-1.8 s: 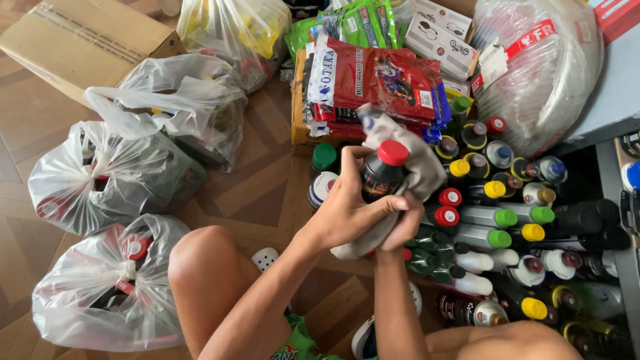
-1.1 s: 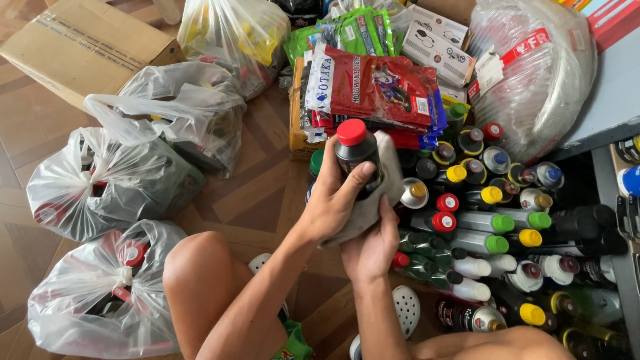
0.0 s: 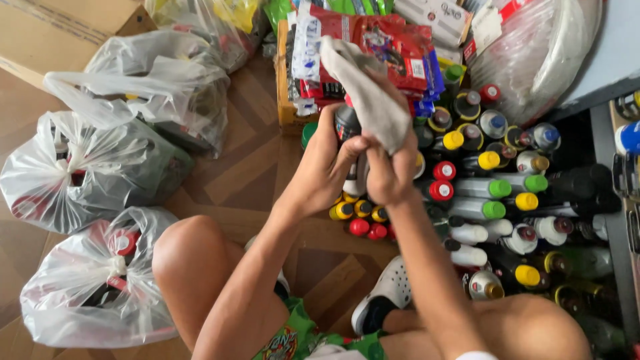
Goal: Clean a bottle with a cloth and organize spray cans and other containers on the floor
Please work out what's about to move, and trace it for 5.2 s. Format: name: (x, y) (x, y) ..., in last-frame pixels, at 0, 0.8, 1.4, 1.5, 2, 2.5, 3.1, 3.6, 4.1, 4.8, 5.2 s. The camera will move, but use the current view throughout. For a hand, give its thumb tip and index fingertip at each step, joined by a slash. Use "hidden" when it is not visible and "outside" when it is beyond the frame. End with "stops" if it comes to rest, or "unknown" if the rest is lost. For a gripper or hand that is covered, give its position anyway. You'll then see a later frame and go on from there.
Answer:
grey cloth: (368, 95) (403, 154) (490, 162) (480, 161) (483, 170) (485, 168) (445, 163) (425, 168) (413, 177) (401, 181) (343, 209)
black bottle with red cap: (349, 122) (359, 144) (370, 170) (362, 187) hidden hidden hidden hidden hidden hidden hidden
black bottle with red cap: hidden hidden hidden hidden hidden hidden (349, 148) (350, 149) (350, 155) (354, 154) (364, 162)
left hand: (366, 135)/(356, 105) (374, 166)/(356, 123) (378, 178)/(368, 158) (367, 186)/(365, 176) (356, 178)/(358, 181) (369, 183)/(361, 167) (351, 155)/(343, 136) (352, 159)/(345, 140) (352, 165)/(344, 144) (359, 162)/(349, 140) (377, 155)/(363, 135)
right hand: (360, 125)/(372, 77) (383, 146)/(392, 129) (403, 167)/(418, 153) (401, 175)/(408, 158) (407, 170)/(414, 157) (408, 166)/(423, 154) (380, 174)/(387, 161) (371, 176)/(376, 168) (372, 174)/(377, 166) (381, 172)/(386, 164) (349, 199)/(356, 172)

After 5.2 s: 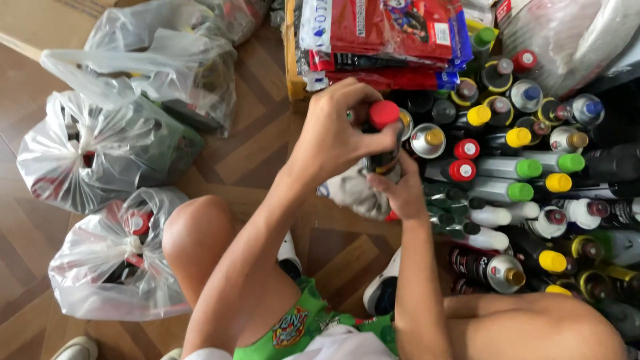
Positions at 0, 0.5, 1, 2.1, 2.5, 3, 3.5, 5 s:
grey cloth: (358, 190) (445, 203) (442, 111) (441, 120) (459, 117) (455, 118) (439, 115) (416, 147)
black bottle with red cap: (382, 138) (398, 110) (407, 116) (413, 104) (419, 105) (419, 110) (392, 108) (370, 121)
left hand: (397, 131)/(382, 107) (399, 117)/(398, 82) (422, 125)/(402, 89) (406, 118)/(391, 75) (406, 129)/(395, 76) (398, 123)/(393, 73) (414, 131)/(388, 102) (428, 135)/(388, 101)
right hand: (364, 179)/(374, 150) (477, 186)/(476, 174) (436, 110)/(436, 119) (415, 149)/(429, 114) (425, 143)/(425, 112) (419, 146)/(420, 112) (412, 155)/(435, 106) (409, 178)/(385, 158)

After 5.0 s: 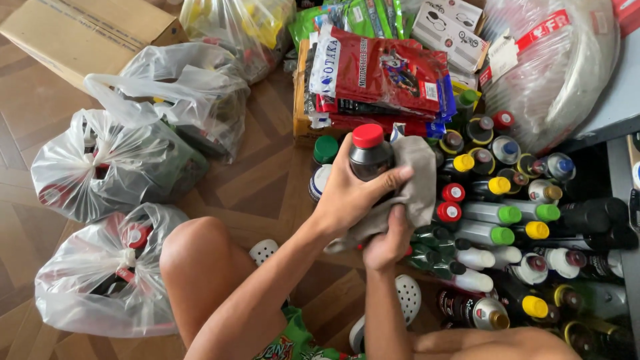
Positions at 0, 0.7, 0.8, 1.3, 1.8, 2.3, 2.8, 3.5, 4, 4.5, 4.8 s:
grey cloth: (410, 185) (388, 216) (353, 239) (422, 170) (377, 177) (410, 199) (402, 200) (430, 215) (414, 172) (429, 189) (420, 185)
black bottle with red cap: (371, 160) (377, 165) (371, 156) (394, 198) (369, 186) (393, 203) (381, 197) (381, 133) (390, 175) hidden hidden
left hand: (420, 174)/(387, 145) (412, 186)/(392, 148) (405, 177)/(386, 141) (399, 236)/(378, 151) (387, 197)/(363, 154) (391, 251)/(383, 176) (401, 231)/(375, 164) (409, 149)/(375, 113) (402, 194)/(402, 160) (348, 189)/(353, 184) (349, 191)/(348, 195)
right hand: (403, 212)/(382, 194) (420, 199)/(406, 186) (394, 214)/(381, 206) (436, 180)/(433, 163) (364, 207)/(360, 193) (429, 183)/(405, 160) (407, 200)/(407, 198) (473, 198)/(476, 186) (404, 180)/(406, 166) (385, 197)/(382, 186) (374, 196)/(370, 183)

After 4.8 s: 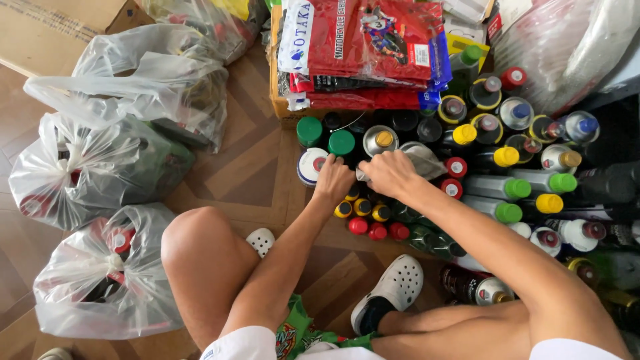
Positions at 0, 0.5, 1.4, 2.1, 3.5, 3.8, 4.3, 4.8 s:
grey cloth: (422, 164) (417, 159) (427, 161) (421, 165) (374, 210) (385, 219) (471, 160) (357, 128)
black bottle with red cap: hidden hidden hidden (331, 156) (331, 153) (374, 144) (361, 138) (341, 106)
left hand: (345, 175)/(345, 179) (341, 177)/(343, 185) (339, 174)/(343, 180) (324, 169)/(321, 150) (344, 150)/(332, 127) (374, 163)/(367, 97) (354, 130)/(374, 124) (342, 123)/(345, 84)
right hand: (371, 179)/(367, 166) (369, 171)/(365, 168) (376, 175)/(376, 166) (368, 182)/(372, 175) (363, 189)/(355, 162) (382, 183)/(374, 175) (531, 126)/(497, 88) (346, 179)/(352, 136)

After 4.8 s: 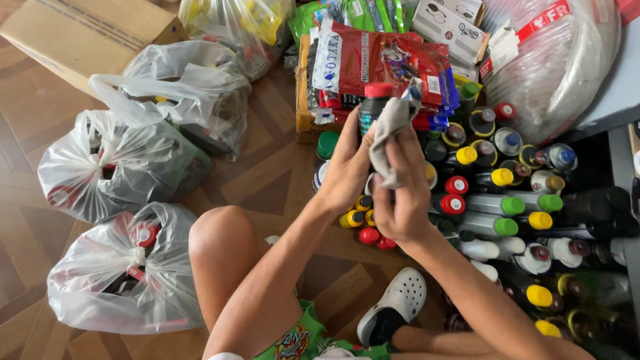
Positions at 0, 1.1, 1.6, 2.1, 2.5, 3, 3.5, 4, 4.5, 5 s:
grey cloth: (392, 130) (405, 137) (412, 149) (416, 155) (404, 164) (423, 139) (397, 201) (423, 154) (372, 228) (434, 180)
black bottle with red cap: (374, 115) (380, 120) (385, 130) (393, 140) (388, 141) (394, 139) (420, 165) (388, 132) (393, 144) (397, 146)
left hand: (375, 128)/(377, 98) (384, 131)/(382, 103) (392, 144)/(382, 106) (380, 142)/(388, 123) (366, 135)/(383, 115) (397, 165)/(387, 121) (393, 148)/(370, 106) (393, 148)/(376, 113) (400, 176)/(385, 114) (397, 176)/(392, 120)
right hand: (378, 174)/(389, 136) (389, 174)/(394, 135) (394, 183)/(388, 158) (406, 162)/(428, 127) (389, 185)/(407, 148) (407, 176)/(411, 141) (456, 163)/(440, 150) (399, 156)/(418, 138) (403, 177)/(396, 167) (451, 201)/(470, 163)

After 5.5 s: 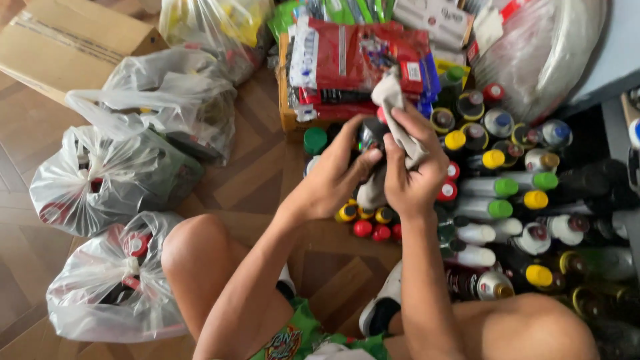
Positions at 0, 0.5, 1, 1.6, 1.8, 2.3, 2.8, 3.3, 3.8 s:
grey cloth: (398, 125) (426, 115) (491, 179) (501, 218) (499, 222) (501, 216) (501, 218) (462, 216) (452, 213)
black bottle with red cap: (373, 136) (394, 106) (416, 107) hidden hidden hidden hidden hidden hidden
left hand: (377, 156)/(371, 113) (395, 117)/(388, 83) (427, 128)/(412, 69) (358, 175)/(367, 155) (357, 172)/(359, 166) (352, 176)/(351, 176) (353, 183)/(350, 191) (348, 177)/(349, 182) (367, 158)/(371, 153)
right hand: (388, 132)/(393, 113) (400, 142)/(410, 119) (494, 123)/(475, 108) (484, 172)/(474, 151) (473, 181)/(462, 165) (477, 175)/(469, 161) (474, 183)/(469, 173) (438, 201)/(435, 186) (410, 217)/(407, 201)

